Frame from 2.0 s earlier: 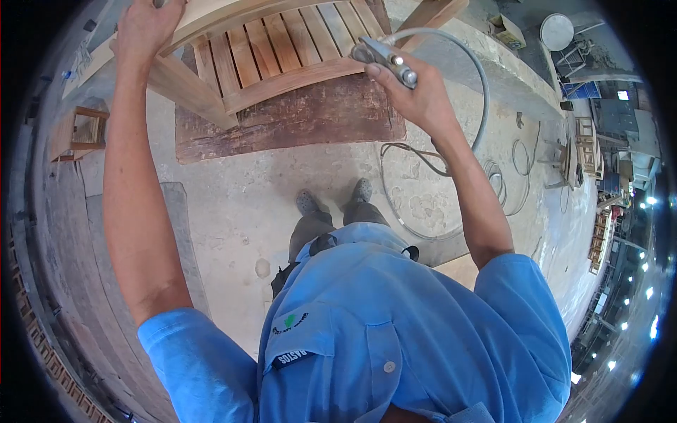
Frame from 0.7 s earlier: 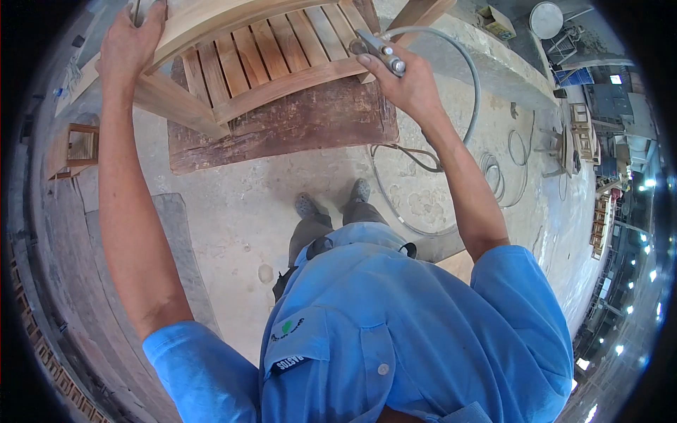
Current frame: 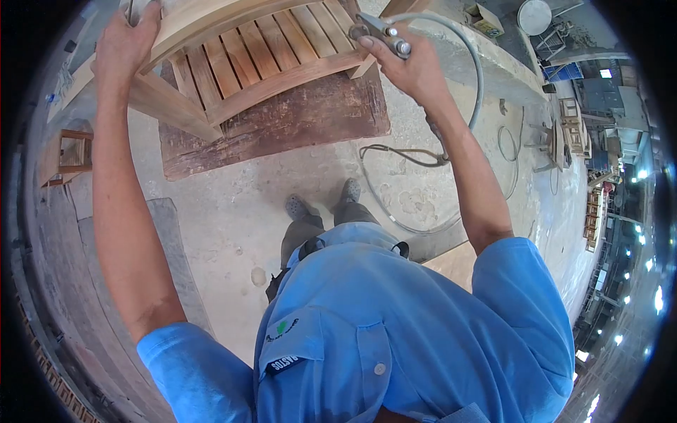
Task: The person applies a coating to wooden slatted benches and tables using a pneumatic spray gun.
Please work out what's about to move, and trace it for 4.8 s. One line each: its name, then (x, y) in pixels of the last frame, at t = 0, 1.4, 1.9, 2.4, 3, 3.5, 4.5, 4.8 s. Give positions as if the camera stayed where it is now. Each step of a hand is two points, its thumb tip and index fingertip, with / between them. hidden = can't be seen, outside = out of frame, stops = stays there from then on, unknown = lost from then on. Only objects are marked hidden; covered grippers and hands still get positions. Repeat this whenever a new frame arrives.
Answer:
wooden slatted bench with lower shelf: (243, 48) (235, 35) (231, 27) (193, 27) (214, 21) (203, 27) (177, 42) (191, 39)
metal spray gun with hose: (381, 35) (381, 67) (355, 16) (296, 7) (334, 2) (295, 10) (357, 15) (377, 45)
right hand: (364, 43)/(372, 37) (366, 73)/(376, 71) (336, 23)/(353, 22) (280, 11)/(288, 6) outside (278, 13)/(284, 5) (338, 20)/(354, 24) (359, 47)/(374, 52)

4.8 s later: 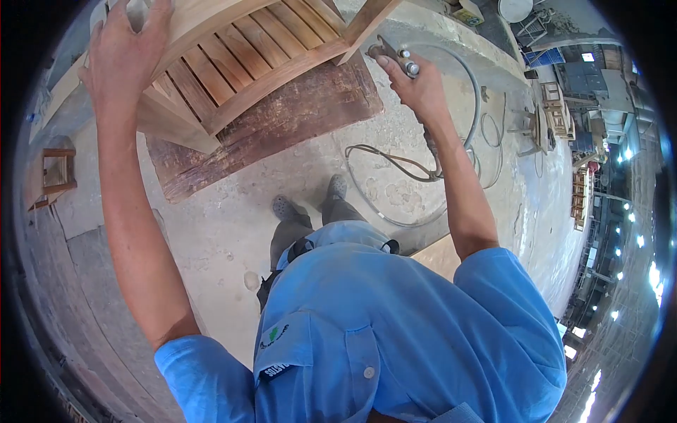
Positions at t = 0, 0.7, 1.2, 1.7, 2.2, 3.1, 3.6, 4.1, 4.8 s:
wooden slatted bench with lower shelf: (224, 55) (222, 46) (243, 48) (296, 38) (463, 90) (429, 101) stops
metal spray gun with hose: (395, 58) (405, 51) (513, 191) (506, 263) (584, 264) (594, 257) (559, 237) (576, 245) (517, 264)
worn brown square turntable board: (267, 108) (267, 108) (267, 108) (302, 115) (379, 115) (357, 107) stops
left hand: (150, 11)/(113, 6) outside outside outside (545, 256)/(538, 238) (410, 300)/(402, 297) (425, 321)/(414, 317) (418, 324)/(408, 319) (394, 332)/(388, 328)
right hand: (379, 61)/(389, 63) (393, 53)/(400, 55) (517, 220)/(502, 172) (504, 276)/(505, 251) (583, 276)/(584, 254) (594, 265)/(596, 246) (558, 245)/(558, 230) (573, 251)/(577, 238) (513, 273)/(515, 260)

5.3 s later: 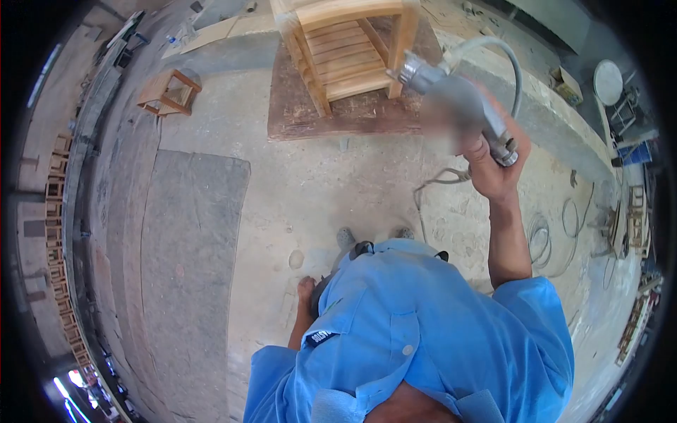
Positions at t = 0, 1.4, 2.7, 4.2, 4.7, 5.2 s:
wooden slatted bench with lower shelf: (344, 44) (337, 26) outside outside outside outside
metal spray gun with hose: (455, 100) (410, 114) (409, 5) outside outside outside
left hand: (313, 280)/(314, 279) (309, 36)/(285, 31) outside outside outside outside
right hand: (450, 144)/(451, 92) (407, 123)/(408, 107) (404, 11)/(414, 3) outside outside outside

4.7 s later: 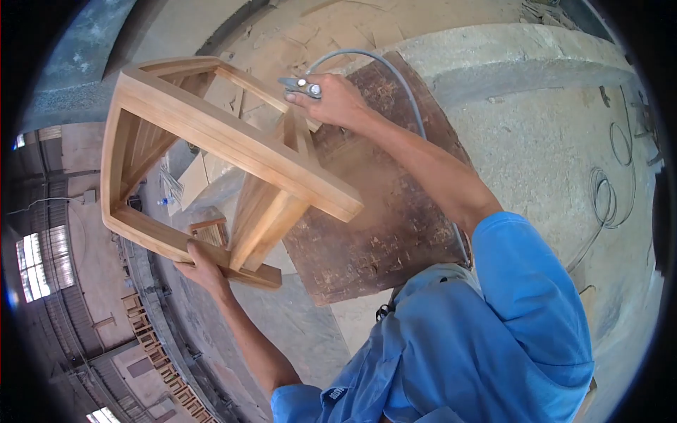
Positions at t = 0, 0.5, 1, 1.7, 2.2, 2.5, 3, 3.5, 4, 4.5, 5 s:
wooden slatted bench with lower shelf: (222, 169) (200, 153) (208, 171) (224, 162) (228, 139) (280, 176) (313, 184) (314, 142) (331, 129) (338, 89) (338, 89)
metal spray gun with hose: (300, 88) (330, 119) (299, 166) (304, 177) (433, 250) (463, 282) (457, 290) (474, 261) (544, 228) (579, 258) (617, 182)
worn brown square turntable board: (376, 185) (376, 185) (376, 185) (376, 185) (376, 185) (376, 185) (376, 185) (376, 185) (421, 171) (431, 160) (431, 160)
left hand: (189, 243)/(179, 243) (153, 202)/(151, 204) (149, 201)/(149, 205) (156, 196)/(150, 203) (182, 219)/(174, 221) (225, 281)/(214, 265) (302, 278)/(299, 272) (291, 251)/(288, 245) (340, 232)/(337, 218) (405, 239)/(398, 229) (430, 320)/(425, 321)
right hand: (289, 101)/(296, 88) (318, 130)/(326, 115) (291, 176)/(303, 168) (293, 188)/(302, 172) (423, 262)/(430, 228) (451, 289)/(462, 262) (444, 297)/(449, 274) (469, 273)/(474, 249) (548, 243)/(537, 209) (584, 279)/(575, 240) (622, 200)/(610, 162)

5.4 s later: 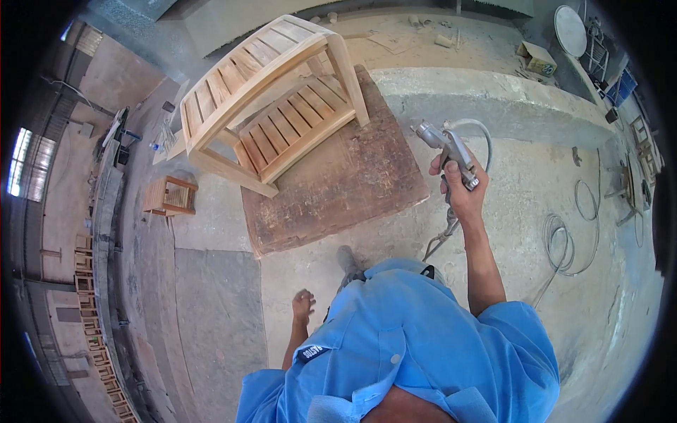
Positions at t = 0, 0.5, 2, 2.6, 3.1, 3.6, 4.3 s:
metal spray gun with hose: (449, 149) (425, 166) (312, 165) (340, 121) (347, 114) (337, 113) (290, 147)
left hand: (308, 293)/(307, 290) (314, 320)/(316, 321) (310, 307)/(310, 307) (275, 270)/(277, 270) (292, 278)/(295, 279) (294, 270)/(296, 271) (292, 262)/(294, 265)
right hand: (448, 161)/(448, 137) (420, 170)/(424, 156) (307, 176)/(311, 166) (332, 126)/(341, 113) (338, 119)/(347, 109) (328, 117)/(335, 106) (290, 158)/(293, 142)

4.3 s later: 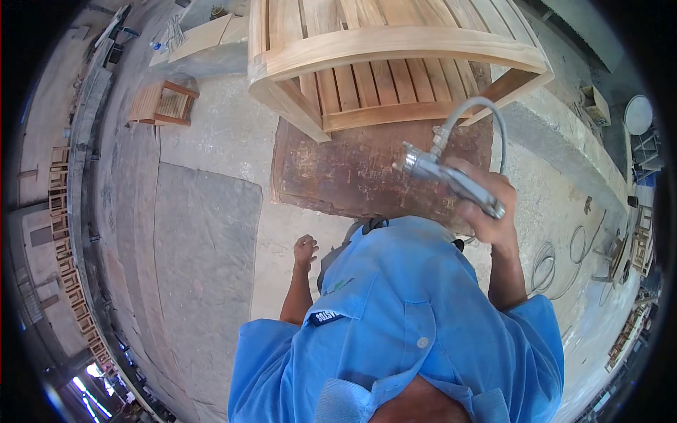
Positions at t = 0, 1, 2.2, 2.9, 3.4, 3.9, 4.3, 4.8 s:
wooden slatted bench with lower shelf: (386, 58) (386, 58) (386, 58) (331, 17) (334, 1) outside outside (350, 8)
metal spray gun with hose: (450, 180) (468, 178) (451, 134) (444, 135) (448, 126) (489, 140) (457, 135) (442, 121)
left hand: (312, 237)/(310, 236) (288, 237)/(284, 234) (424, 41)/outside outside outside outside outside outside
right hand: (453, 210)/(448, 165) (487, 221)/(463, 161) (450, 136)/(443, 146) (443, 136)/(438, 147) (444, 133)/(444, 126) (484, 137)/(490, 133) (452, 139)/(447, 134) (440, 128)/(432, 118)

